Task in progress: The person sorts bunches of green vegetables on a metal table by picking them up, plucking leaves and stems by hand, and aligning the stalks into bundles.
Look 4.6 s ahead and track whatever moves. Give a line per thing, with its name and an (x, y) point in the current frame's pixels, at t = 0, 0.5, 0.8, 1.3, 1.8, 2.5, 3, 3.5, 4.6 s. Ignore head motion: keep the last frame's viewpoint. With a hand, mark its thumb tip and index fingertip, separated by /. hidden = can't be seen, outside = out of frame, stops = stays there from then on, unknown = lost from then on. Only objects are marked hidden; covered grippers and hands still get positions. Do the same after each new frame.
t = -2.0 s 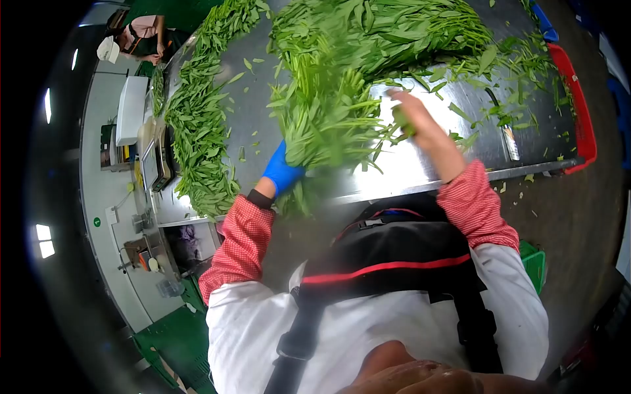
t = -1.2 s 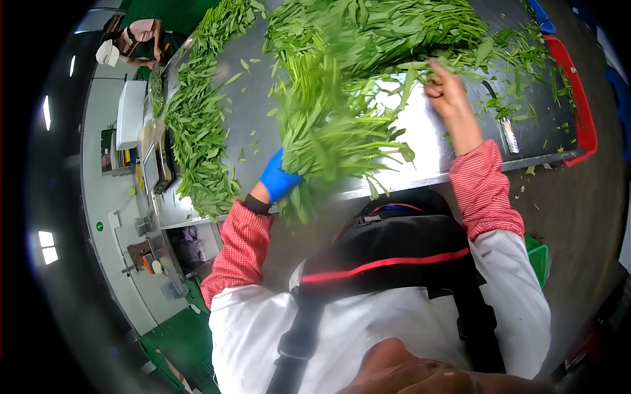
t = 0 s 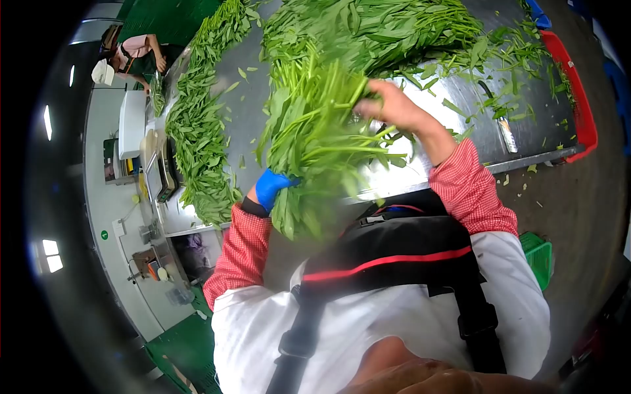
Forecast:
bunch of water spinach: (314, 143) (309, 144) (290, 153) (277, 156) (300, 158) (277, 129) (278, 149) (257, 157) (250, 158)
left hand: (293, 183)/(302, 161) (297, 183)/(302, 159) (281, 180)/(291, 175) (269, 192)/(287, 176) (293, 194)/(297, 173) (245, 162)/(248, 133) (248, 178)/(250, 151) (234, 185)/(234, 162) (228, 185)/(221, 163)
right hand: (359, 109)/(350, 88) (369, 85)/(366, 76) (380, 87)/(375, 87) (396, 91)/(393, 95) (381, 79)/(381, 85) (379, 87)/(385, 81) (368, 76)/(363, 75) (323, 75)/(330, 81) (283, 107)/(286, 107)

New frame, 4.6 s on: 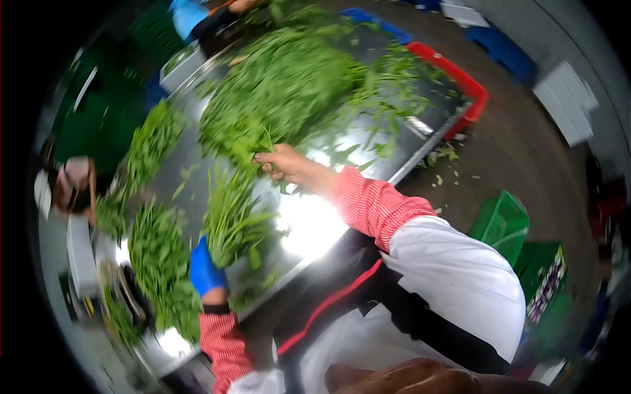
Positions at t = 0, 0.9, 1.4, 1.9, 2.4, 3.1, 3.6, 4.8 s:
bunch of water spinach: (232, 227) (248, 214) (262, 189) (283, 182) (234, 187) (241, 204) (232, 215) (244, 221)
left hand: (215, 264)/(204, 236) (216, 226)/(219, 207) (217, 217)/(228, 189) (231, 187)/(249, 164) (223, 214)/(210, 199) (227, 230)/(216, 214) (230, 236)/(225, 222) (245, 238)/(243, 224)
right hand: (255, 160)/(256, 163) (245, 176)/(253, 160) (311, 144)/(305, 143) (294, 164)/(295, 166) (315, 131)/(316, 130) (255, 144)/(248, 130) (269, 135)/(266, 132) (280, 141)/(278, 143)

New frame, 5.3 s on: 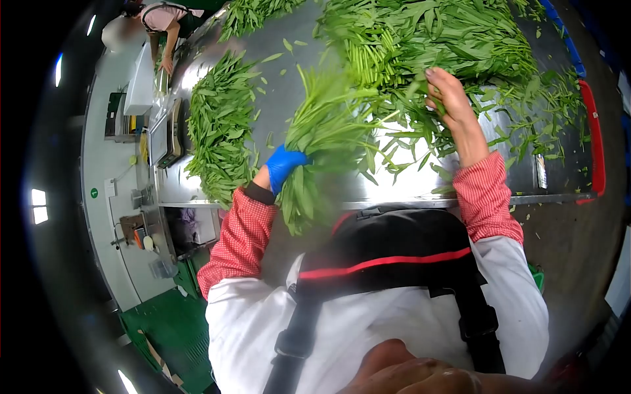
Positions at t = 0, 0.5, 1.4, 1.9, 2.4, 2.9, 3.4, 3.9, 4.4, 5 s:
bunch of water spinach: (315, 143) (309, 137) (286, 155) (286, 161) (284, 160) (291, 164) (297, 160) (315, 152) (330, 141) (277, 151)
left hand: (308, 159)/(315, 146) (301, 157)/(309, 155) (276, 172)/(298, 168) (276, 183)/(300, 168) (280, 182)/(301, 168) (283, 188)/(296, 186) (294, 184)/(308, 179) (319, 179)/(322, 158) (311, 171)/(310, 146) (265, 156)/(279, 155)
right hand: (428, 74)/(421, 76) (409, 84)/(409, 85) (398, 99)/(391, 97) (418, 78)/(414, 80) (416, 79)/(415, 95) (435, 73)/(440, 85) (405, 95)/(404, 104) (352, 133)/(352, 124) (366, 119)/(364, 111) (374, 176)/(372, 165)

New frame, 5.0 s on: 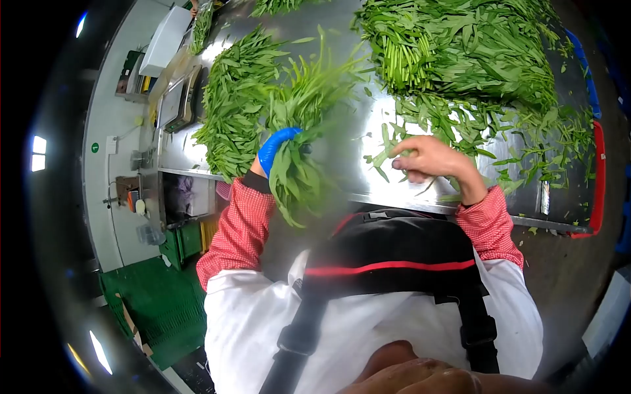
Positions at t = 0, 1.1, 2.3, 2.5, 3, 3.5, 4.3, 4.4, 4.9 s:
bunch of water spinach: (301, 128) (380, 157) (360, 145) (363, 138) (318, 53) (283, 109) (241, 137) (233, 133) (260, 111)
left hand: (288, 131)/(302, 133) (362, 198)/(355, 167) (372, 146)/(371, 125) (379, 146)/(376, 127) (303, 130)/(248, 94) (293, 128)/(286, 104) (241, 144)/(255, 127) (242, 143)/(257, 126) (267, 119)/(262, 106)
right hand: (396, 169)/(393, 159) (407, 94)/(369, 94) (370, 113)/(361, 103) (341, 130)/(342, 90) (301, 45)/(303, 12) (268, 55)/(277, 49) (248, 78)/(246, 71) (234, 93)/(231, 83) (255, 112)/(268, 116)

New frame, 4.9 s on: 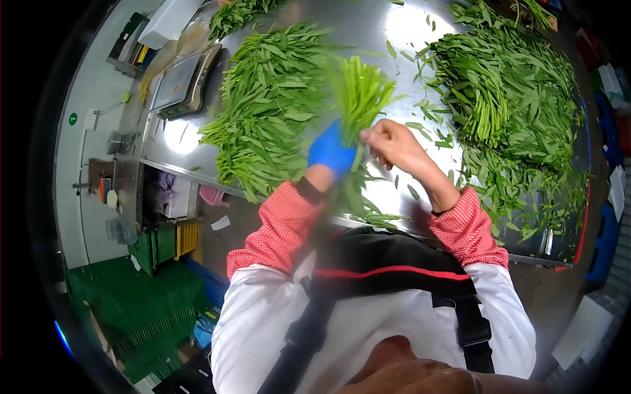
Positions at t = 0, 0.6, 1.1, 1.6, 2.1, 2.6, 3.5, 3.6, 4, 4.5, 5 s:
bunch of water spinach: (355, 133) (392, 131) (414, 73) (356, 54) (314, 37) hidden hidden hidden hidden hidden hidden
bunch of water spinach: hidden hidden hidden hidden hidden hidden (548, 136) (548, 136) (556, 147) (563, 138) (548, 143)
left hand: (357, 143)/(347, 123) (388, 153)/(375, 129) (368, 158)/(344, 112) (371, 61)/(361, 41) (323, 23)/(302, 15) (380, 70)/(383, 48) (514, 222)/(517, 206) (515, 223)/(518, 208) (519, 222)/(524, 208) (523, 226)/(518, 215) (531, 233)/(531, 220)
right hand: (365, 136)/(374, 145) (394, 127)/(403, 93) (426, 58)/(430, 25) (369, 48)/(395, 13) (402, 132)/(408, 117) (472, 123)/(480, 113) (564, 169)/(575, 147) (563, 173)/(574, 153) (570, 176)/(576, 165) (577, 171)/(577, 156) (562, 172)/(572, 159)

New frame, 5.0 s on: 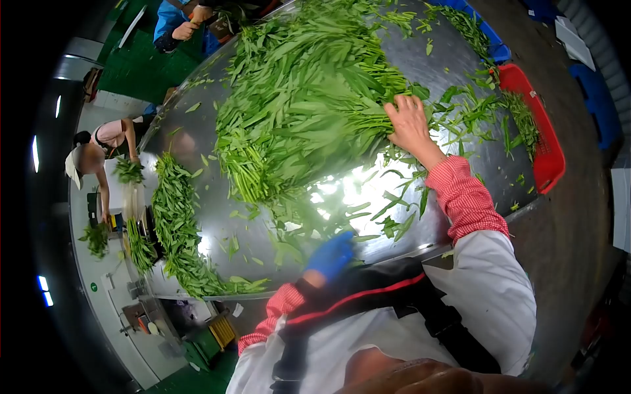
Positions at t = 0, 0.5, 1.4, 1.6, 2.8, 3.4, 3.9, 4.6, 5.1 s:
bunch of water spinach: (340, 123) (325, 135) (280, 245) (271, 254) (279, 243) (296, 238) (295, 237) (297, 244) (260, 243)
curved knife with silver handle: (445, 205) (445, 205) (445, 205) (445, 205) (445, 205) (384, 238) (307, 225) (385, 229) (356, 251)
left hand: (351, 253)/(351, 235) (363, 198)/(363, 179) (309, 265)/(322, 252) (298, 272)/(310, 259) (302, 254)/(303, 241) (304, 228)/(291, 215) (306, 228)/(291, 212) (301, 229)/(294, 211) (223, 227)/(235, 210)
right hand: (394, 130)/(389, 105) (379, 162)/(390, 138) (317, 270)/(304, 254) (302, 277)/(291, 263) (390, 216)/(386, 211) (381, 228)/(380, 221) (321, 238)/(322, 219) (392, 232)/(393, 219) (255, 254)/(244, 212)

